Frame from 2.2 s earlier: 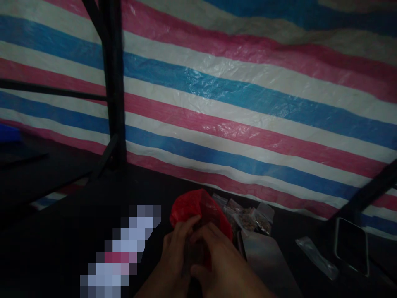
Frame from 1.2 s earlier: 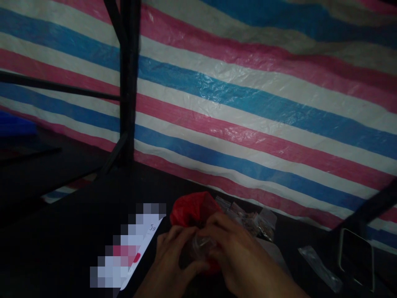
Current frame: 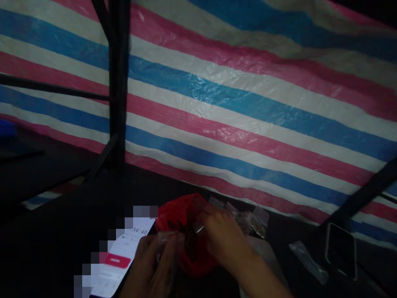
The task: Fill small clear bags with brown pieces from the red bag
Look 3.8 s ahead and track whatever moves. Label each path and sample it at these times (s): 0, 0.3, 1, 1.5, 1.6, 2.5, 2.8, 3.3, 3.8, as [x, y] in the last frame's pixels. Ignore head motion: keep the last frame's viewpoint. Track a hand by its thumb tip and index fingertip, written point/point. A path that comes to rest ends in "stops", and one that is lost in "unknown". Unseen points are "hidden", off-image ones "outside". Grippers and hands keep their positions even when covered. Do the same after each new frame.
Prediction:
small clear zip bag: [166, 246] [170, 244] [178, 241] [181, 244] [182, 245] [171, 241] [169, 241] [168, 239] [174, 235]
small clear scoop cup: [199, 228] [199, 229] [200, 232] [202, 228] [204, 227] [199, 232] [203, 236] stops
right hand: [213, 229]/[197, 224] [209, 230]/[198, 225] [205, 240]/[188, 232] [204, 238]/[196, 228] [205, 238]/[196, 227] [205, 240]/[189, 235] [212, 246]/[199, 236] [202, 230]/[188, 223] [199, 245]/[189, 232]

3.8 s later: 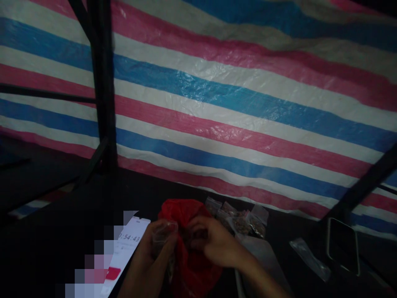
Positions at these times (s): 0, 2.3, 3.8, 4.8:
small clear zip bag: [165, 242] [156, 261] [161, 255] [164, 258]
small clear scoop cup: [198, 238] [190, 254] [204, 257] [204, 247]
left hand: [176, 230]/[170, 226] [167, 267]/[166, 247] [180, 255]/[174, 237] [170, 257]/[173, 250]
right hand: [193, 249]/[182, 237] [198, 270]/[182, 255] [206, 275]/[192, 256] [213, 252]/[195, 247]

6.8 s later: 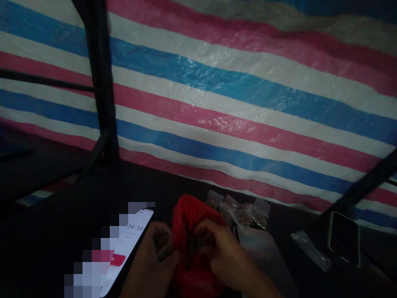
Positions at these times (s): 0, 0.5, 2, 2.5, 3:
small clear zip bag: [163, 244] [175, 246] [212, 241] [210, 238] [210, 238]
small clear scoop cup: [200, 242] [189, 237] hidden hidden hidden
left hand: [172, 248]/[170, 233] [190, 234]/[185, 233] unknown
right hand: [207, 257]/[192, 241] [198, 244]/[179, 233] [212, 219]/[203, 229] [211, 224]/[204, 236] [214, 224]/[207, 238]

